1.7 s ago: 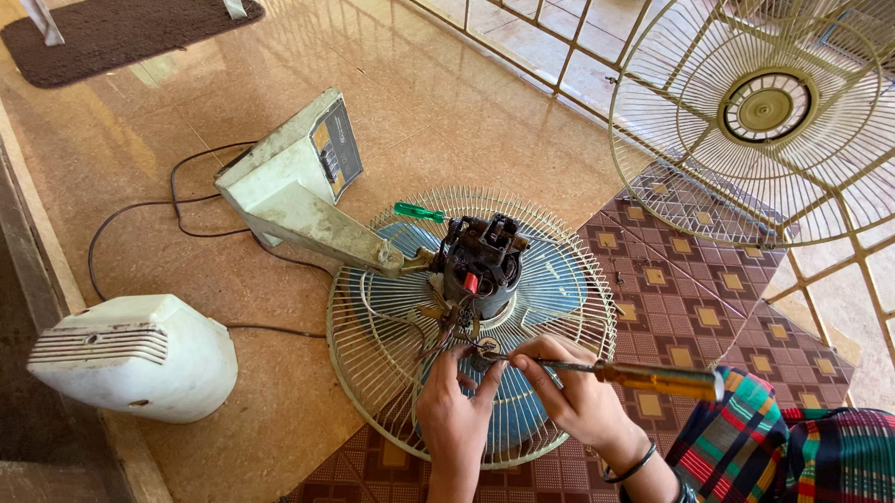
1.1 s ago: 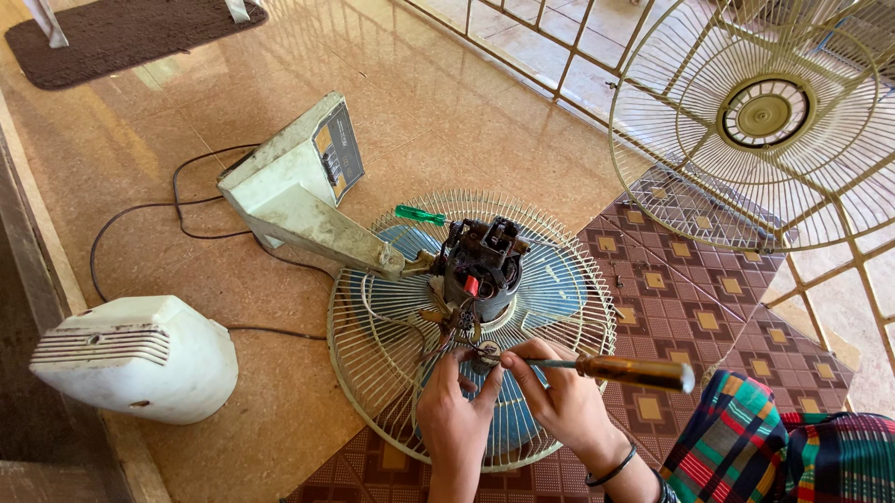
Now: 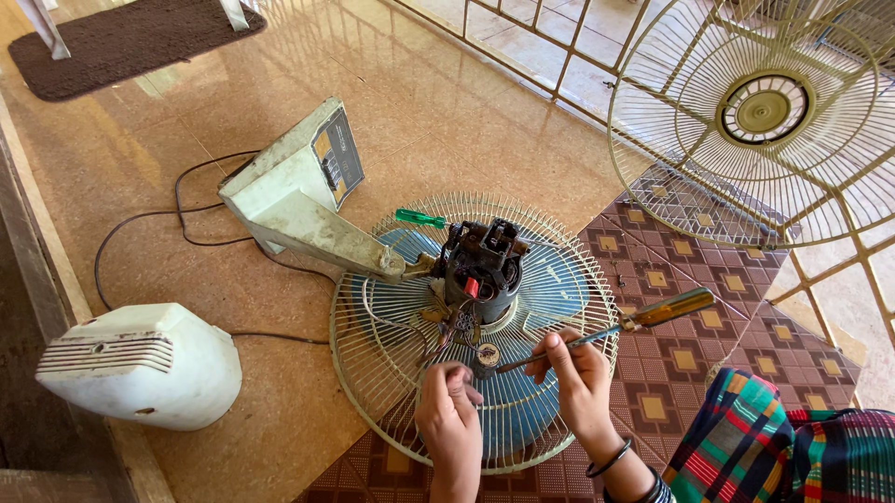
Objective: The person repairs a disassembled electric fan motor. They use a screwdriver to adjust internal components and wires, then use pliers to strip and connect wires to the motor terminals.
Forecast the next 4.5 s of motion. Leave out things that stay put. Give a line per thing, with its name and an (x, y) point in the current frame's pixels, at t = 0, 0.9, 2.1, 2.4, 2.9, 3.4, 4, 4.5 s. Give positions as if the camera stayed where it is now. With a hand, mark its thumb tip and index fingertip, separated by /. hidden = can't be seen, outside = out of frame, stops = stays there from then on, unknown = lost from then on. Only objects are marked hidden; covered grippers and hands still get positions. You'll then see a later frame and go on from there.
amber-handled screwdriver: (626, 324) (644, 351) (626, 340) (618, 341) (608, 328) (615, 322) (613, 324) (623, 345)
left hand: (455, 370)/(464, 376) (474, 368)/(471, 379) (493, 369)/(467, 348) (493, 371)/(467, 347) (517, 385)/(487, 374) (448, 370)/(462, 383) (474, 374)/(454, 356) (488, 381)/(470, 362)
right hand: (554, 337)/(539, 350) (578, 337)/(553, 342) (569, 335)/(551, 342) (558, 338)/(542, 344) (566, 333)/(547, 345) (575, 325)/(556, 344) (566, 327)/(550, 342) (560, 329)/(544, 334)

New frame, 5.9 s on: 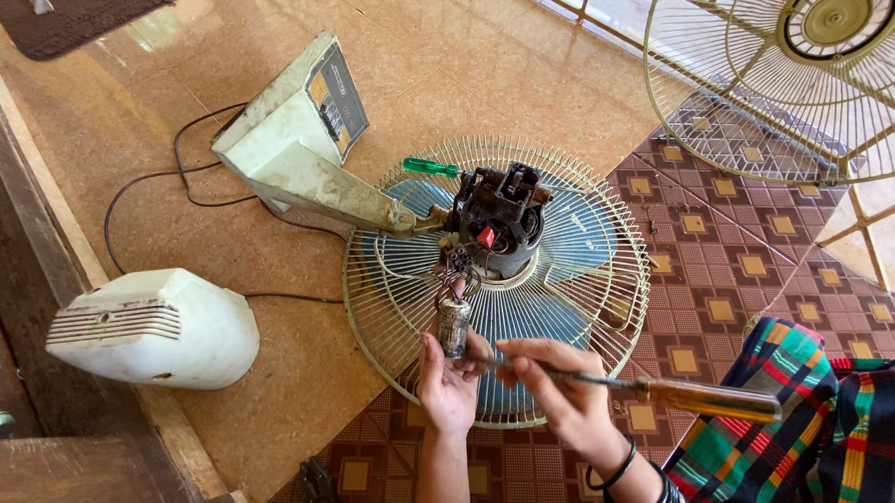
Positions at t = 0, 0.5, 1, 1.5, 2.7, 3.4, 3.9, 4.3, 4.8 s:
amber-handled screwdriver: (640, 388) (650, 336) (626, 388) (622, 395) (609, 405) (609, 401) (621, 377) (607, 357) (610, 382)
left hand: (425, 338)/(466, 342) (427, 336)/(467, 344) (443, 320)/(459, 326) (444, 321)/(463, 334) (426, 323)/(453, 337) (424, 333)/(426, 326) (422, 328)/(472, 313) (417, 328)/(466, 315) (415, 324)/(468, 311)
right hand: (520, 363)/(505, 346) (521, 345)/(522, 343) (506, 373)/(511, 354) (498, 380)/(503, 361) (488, 386)/(498, 366) (490, 379)/(495, 364) (511, 345)/(510, 343) (492, 348)/(496, 344) (497, 348)/(497, 340)

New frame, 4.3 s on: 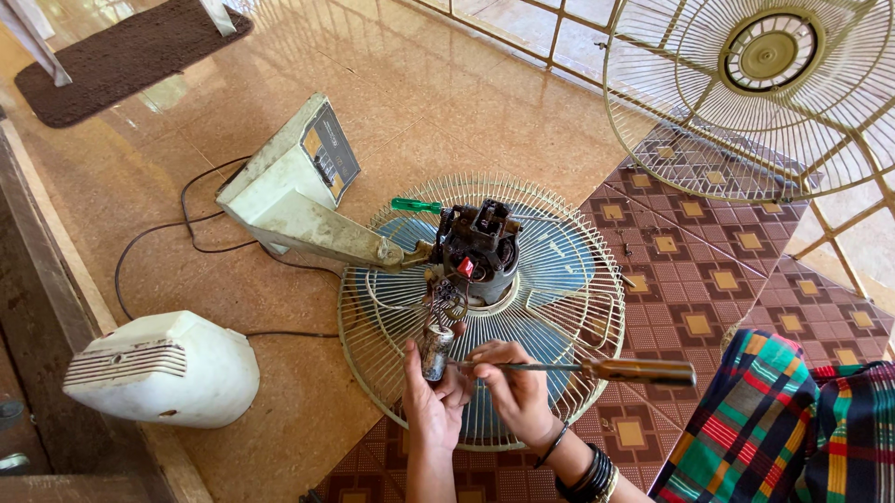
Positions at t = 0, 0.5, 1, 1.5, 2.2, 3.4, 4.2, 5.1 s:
amber-handled screwdriver: (587, 367) (590, 391) (577, 412) (576, 403) (574, 420) (577, 420) (595, 357) (586, 368)
silver cylindrical capacitor with wires: (435, 352) (434, 352) (431, 352) (432, 350) (436, 351) (441, 347) (449, 339) (451, 342)
left hand: (407, 348)/(455, 334) (404, 344)/(455, 330) (402, 340)/(457, 327) (405, 343)/(450, 328) (411, 344)/(452, 330) (421, 346)/(448, 325) (427, 349)/(446, 320) (420, 352)/(443, 311)

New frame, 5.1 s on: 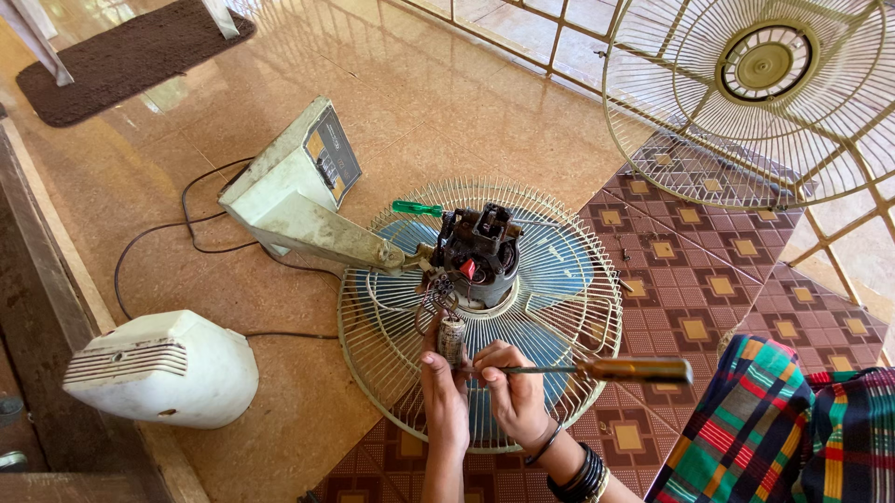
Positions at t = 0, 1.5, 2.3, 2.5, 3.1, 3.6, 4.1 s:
amber-handled screwdriver: (585, 369) (588, 357) (612, 390) (561, 440) (581, 417) (601, 403) (595, 409)
silver cylindrical capacitor with wires: (450, 342) (454, 339) (458, 337) (458, 337) (462, 338) stops
left hand: (420, 352)/(442, 312) (430, 351)/(442, 310) (443, 349)/(444, 313) (443, 348)/(442, 312) (479, 354)/(451, 313) (486, 355)/(453, 313) (491, 355)/(452, 312)
right hand: (486, 365)/(484, 365) (491, 357)/(490, 360) (514, 347)/(506, 340) (481, 366)/(489, 362) (500, 350)/(502, 358) (510, 345)/(509, 352) (515, 337)/(510, 319)

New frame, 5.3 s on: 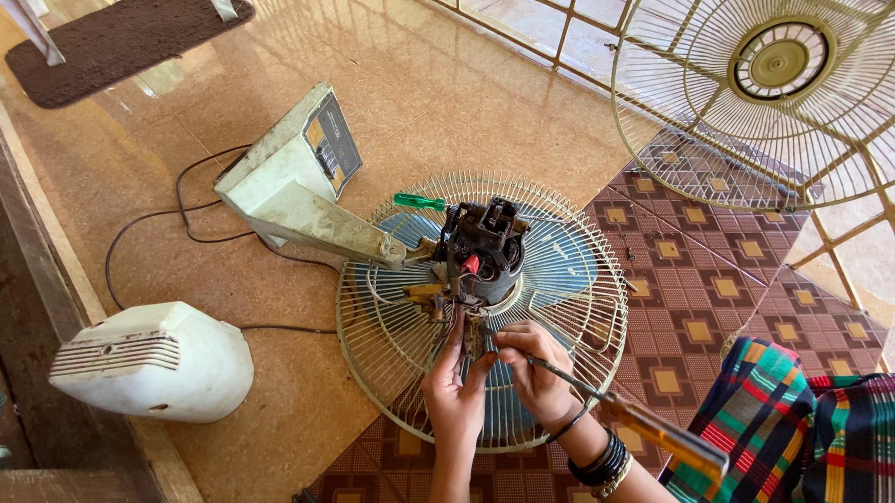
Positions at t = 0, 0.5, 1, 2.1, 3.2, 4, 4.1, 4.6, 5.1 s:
amber-handled screwdriver: (608, 401) (613, 380) (611, 400) (609, 376) (596, 372) (605, 367) (607, 368) (601, 368) (591, 364)

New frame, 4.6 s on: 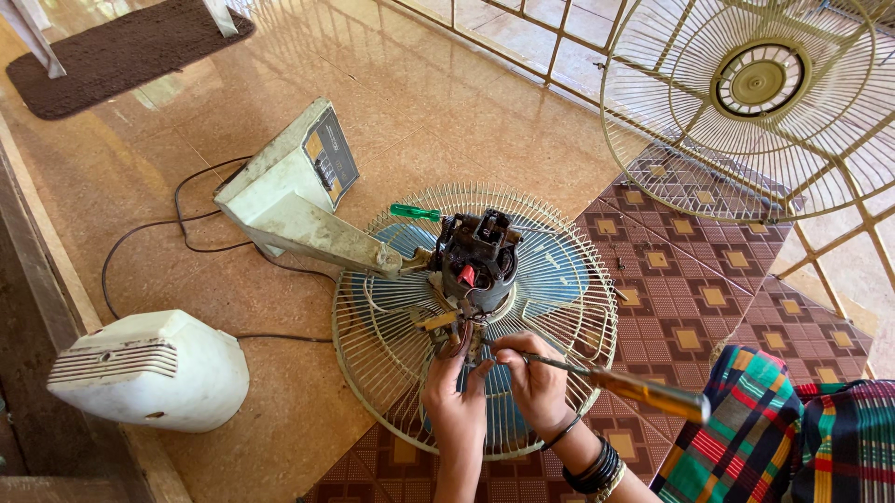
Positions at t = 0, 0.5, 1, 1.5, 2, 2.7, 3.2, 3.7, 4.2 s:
amber-handled screwdriver: (594, 374) (585, 371) (600, 383) (608, 381) (608, 377) (601, 354) (595, 351) (589, 354) (598, 370)

